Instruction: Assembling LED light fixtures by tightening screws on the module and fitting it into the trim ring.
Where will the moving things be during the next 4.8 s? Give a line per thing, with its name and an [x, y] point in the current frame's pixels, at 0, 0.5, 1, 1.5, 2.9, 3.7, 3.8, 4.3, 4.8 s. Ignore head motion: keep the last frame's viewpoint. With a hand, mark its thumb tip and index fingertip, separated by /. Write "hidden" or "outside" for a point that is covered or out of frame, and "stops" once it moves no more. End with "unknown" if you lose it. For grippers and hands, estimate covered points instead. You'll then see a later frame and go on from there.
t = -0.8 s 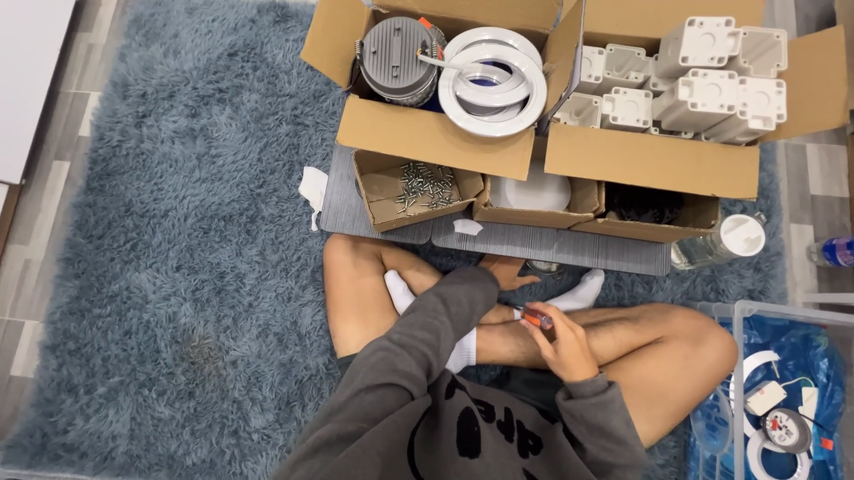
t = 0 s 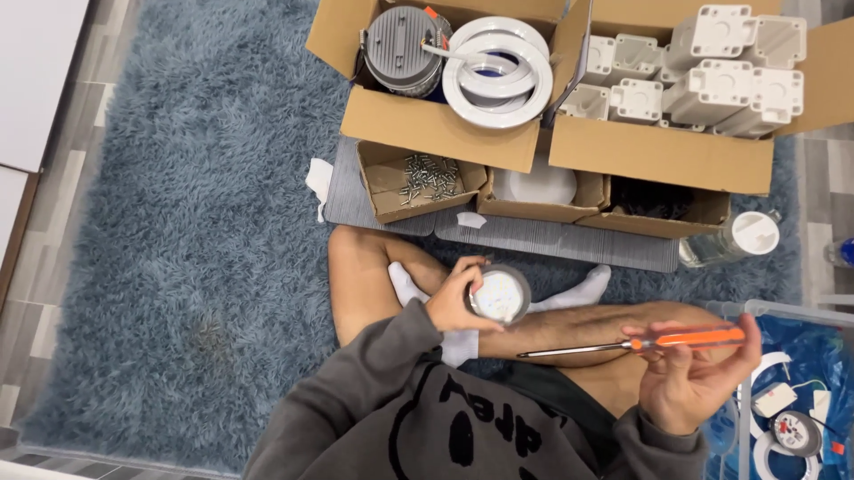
round gray LED module: [498, 295] [464, 276] [470, 276] [471, 278] [454, 263] [454, 266] [452, 264] [457, 264] [461, 267]
orange-handled screwdriver: [647, 343] [686, 334] [646, 315] [644, 314] [624, 316] [601, 316] [598, 314] [595, 329] [574, 320]
left hand: [498, 329]/[475, 291] [483, 328]/[423, 255] [499, 320]/[430, 245] [500, 318]/[436, 246] [486, 300]/[412, 240] [487, 299]/[415, 243] [485, 297]/[411, 242] [487, 302]/[415, 242] [492, 302]/[427, 242]
right hand: [683, 341]/[746, 318] [741, 356]/[818, 351] [703, 348]/[814, 383] [699, 354]/[805, 388] [671, 335]/[774, 358] [624, 341]/[716, 322] [635, 336]/[725, 335] [640, 355]/[737, 360] [608, 345]/[695, 330]

